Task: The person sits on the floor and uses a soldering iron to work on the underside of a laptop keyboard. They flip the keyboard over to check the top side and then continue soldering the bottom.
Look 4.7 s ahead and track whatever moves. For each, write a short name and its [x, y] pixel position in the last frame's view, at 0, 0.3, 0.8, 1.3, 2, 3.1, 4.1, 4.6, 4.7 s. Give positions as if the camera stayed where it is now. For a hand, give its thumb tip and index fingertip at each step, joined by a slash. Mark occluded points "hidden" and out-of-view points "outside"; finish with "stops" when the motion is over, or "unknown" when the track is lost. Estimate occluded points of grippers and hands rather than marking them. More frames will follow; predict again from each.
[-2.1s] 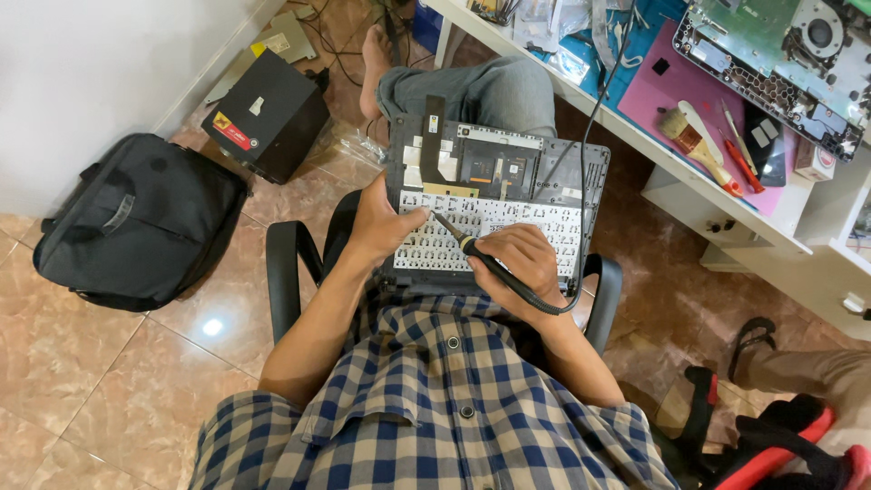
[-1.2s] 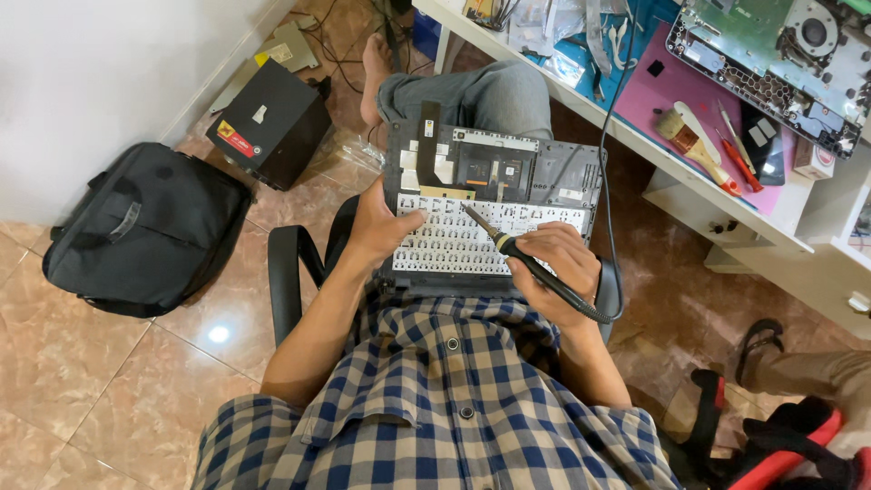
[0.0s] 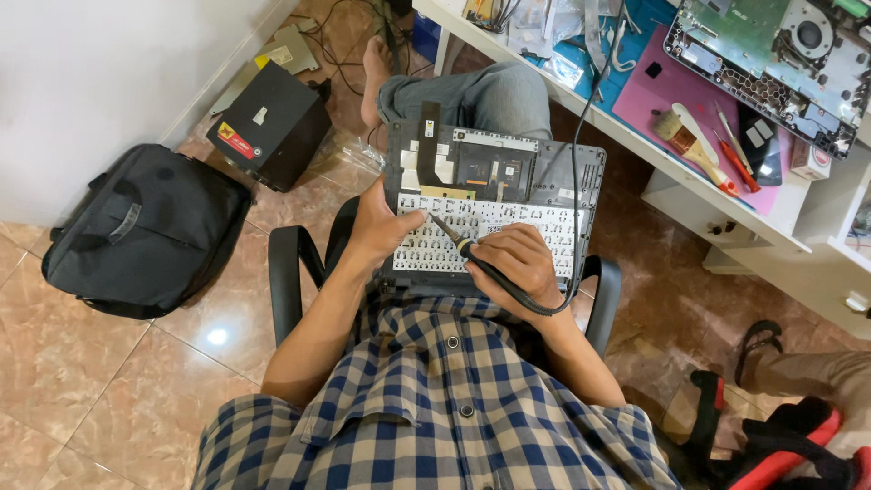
laptop top case with keyboard: [491, 210] [492, 210] [490, 211] [488, 175] [494, 172] stops
black corded soldering iron: [479, 260] [478, 260] [500, 251] [561, 230] [545, 228] [535, 231] [506, 218] [504, 211] [501, 211]
left hand: [429, 211]/[419, 186] [429, 211]/[420, 185] [426, 212]/[418, 183] [423, 149]/[425, 120] [415, 148]/[415, 121] [432, 149]/[429, 121] [418, 141]/[418, 132] [426, 144]/[424, 133] [428, 144]/[425, 135]
right hand: [468, 262]/[467, 251] [466, 262]/[466, 252] [488, 256]/[493, 243] [548, 240]/[561, 227] [534, 231]/[542, 220] [520, 236]/[530, 225] [493, 221]/[500, 209] [485, 211]/[492, 199] [483, 211]/[490, 198]

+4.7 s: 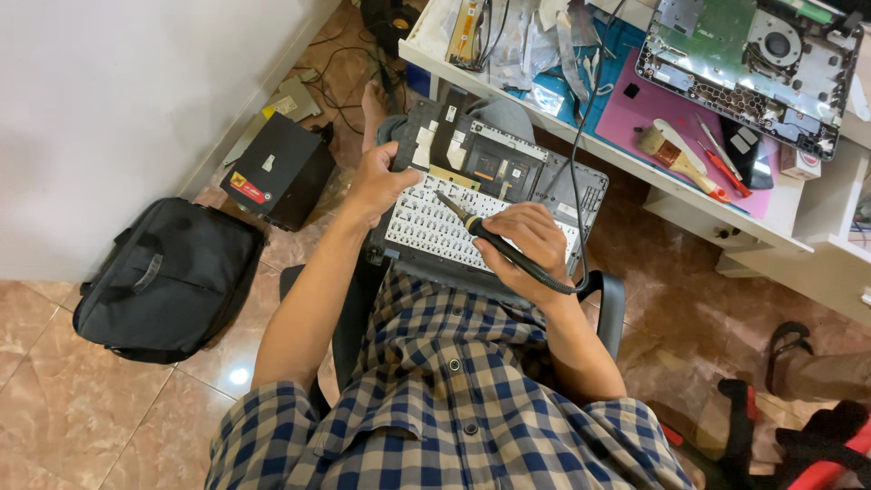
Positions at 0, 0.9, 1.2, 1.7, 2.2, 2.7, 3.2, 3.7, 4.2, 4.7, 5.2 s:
black corded soldering iron: [493, 238] [485, 246] [483, 252] [479, 248] [478, 246] [479, 246] [512, 247] [510, 250] [505, 251] stops
left hand: [422, 179]/[418, 171] [422, 195]/[419, 191] [421, 199]/[420, 195] stops
right hand: [475, 239]/[480, 227] [469, 244]/[472, 232] [468, 252]/[472, 240] [465, 248]/[469, 239] [465, 244]/[467, 234] [463, 241]/[468, 234] [499, 243]/[506, 237] [497, 246]/[505, 242] [492, 248]/[500, 244] stops

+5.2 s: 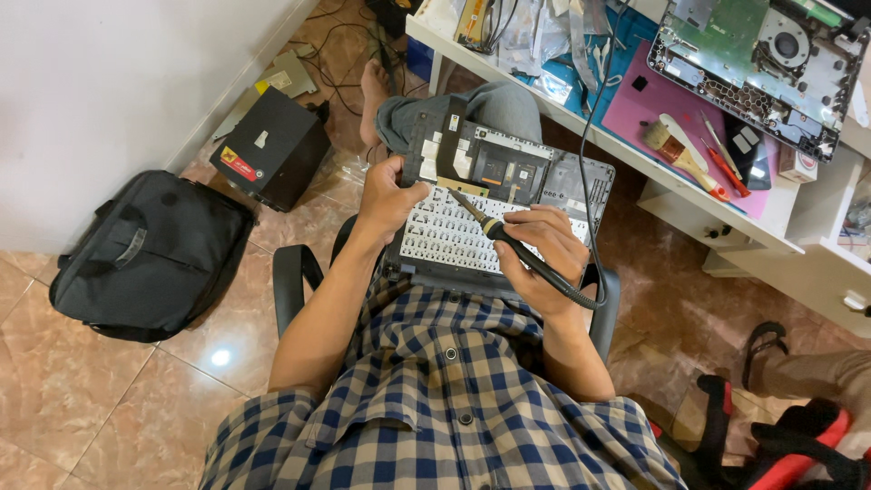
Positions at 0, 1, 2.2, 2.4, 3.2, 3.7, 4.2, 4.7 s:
black corded soldering iron: [509, 241] [480, 235] [472, 232] [472, 231] [487, 237] [475, 244] [473, 244] [494, 240]
left hand: [424, 190]/[423, 182] [418, 192]/[416, 186] [413, 194]/[413, 187] [414, 194]/[413, 188] [416, 195]/[419, 176] [413, 210]/[402, 174] [412, 211]/[395, 179] [412, 208]/[394, 178]
right hand: [497, 237]/[505, 231] [464, 230]/[470, 221] [456, 226]/[461, 217] [457, 224]/[463, 216] [473, 232]/[478, 224] [460, 243]/[466, 235] [457, 242]/[463, 234] [481, 238]/[486, 230]

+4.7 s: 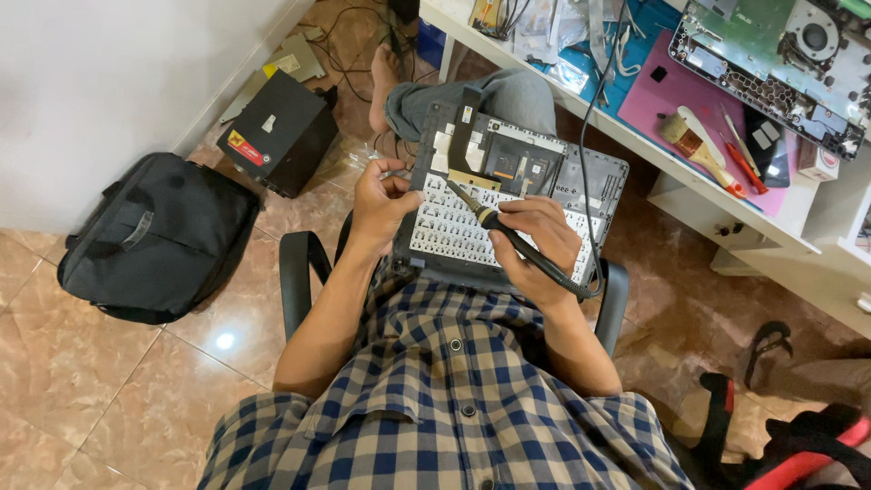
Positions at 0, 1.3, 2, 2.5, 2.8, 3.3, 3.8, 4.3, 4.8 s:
laptop top case with keyboard: [509, 200] [510, 202] [521, 213] stops
black corded soldering iron: [505, 230] [526, 236] [593, 234] [551, 245] [544, 254] [543, 251] [517, 263] [515, 259] [517, 254]
left hand: [420, 196]/[403, 165] [417, 209]/[397, 179] [469, 195]/[460, 158] [473, 192]/[456, 153] [470, 210]/[463, 184] [470, 207]/[461, 185] [464, 209]/[454, 190] [467, 209]/[459, 188] [476, 207]/[466, 185]
right hand: [492, 228]/[497, 220] [513, 233]/[519, 225] [577, 234]/[589, 226] [542, 245]/[548, 240] [530, 252]/[537, 246] [530, 249]/[538, 244] [506, 261]/[512, 257] [504, 254]/[510, 249] [506, 250]/[511, 244]

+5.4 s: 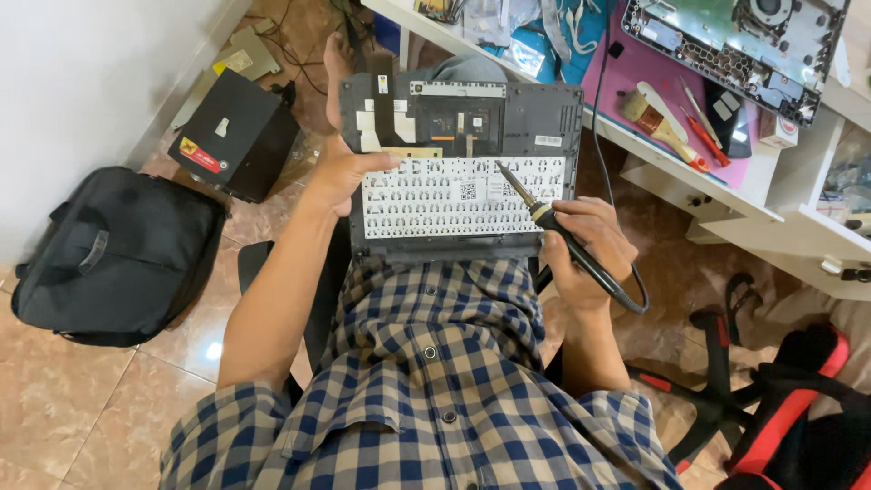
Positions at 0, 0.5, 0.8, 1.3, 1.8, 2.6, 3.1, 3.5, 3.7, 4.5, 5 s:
laptop top case with keyboard: [461, 167] [439, 129] [441, 133] [445, 114] [442, 107] stops
black corded soldering iron: [555, 227] [577, 173] [557, 168] [560, 147] [515, 159] [463, 152] [457, 146] [456, 146] [456, 142] [466, 136] [455, 149]
left hand: [405, 160]/[391, 132] [372, 118]/[347, 86] [367, 115]/[301, 60] [399, 91]/[323, 18] [409, 99]/[331, 12] [420, 97]/[326, 11] [419, 99]/[328, 14] [415, 96]/[325, 13] stops
right hand: [544, 228]/[555, 222] [576, 176]/[575, 167] [559, 168]/[548, 159] [564, 148]/[556, 140] [505, 162]/[509, 160] [448, 149]/[459, 150] [443, 143]/[457, 150] [442, 141]/[454, 148] [442, 136]/[452, 145] [453, 130]/[462, 138] [442, 142]/[451, 152]

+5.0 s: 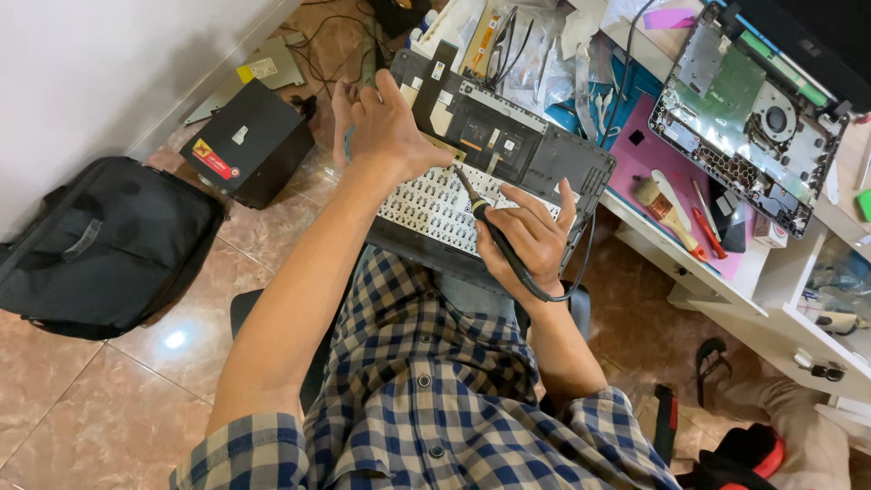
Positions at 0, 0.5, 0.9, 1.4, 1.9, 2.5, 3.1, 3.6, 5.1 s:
laptop top case with keyboard: [476, 176] [476, 176] [477, 176] [476, 176] [478, 175] [456, 171] stops
black corded soldering iron: [490, 225] [491, 220] [494, 213] [589, 231] [578, 239] [568, 230] [523, 210] [518, 206] [517, 203]
left hand: [453, 158]/[380, 72] [454, 162]/[383, 72] [453, 161]/[384, 74] [452, 165]/[377, 74] [452, 162]/[381, 70] [450, 155]/[361, 50] [459, 160]/[372, 47] stops
right hand: [479, 216]/[486, 225] [481, 212]/[487, 220] [483, 203]/[490, 213] [594, 234]/[589, 222] [582, 241]/[577, 230] [572, 230]/[564, 221] [508, 205]/[513, 207] [503, 203]/[508, 201] [503, 196]/[508, 201]

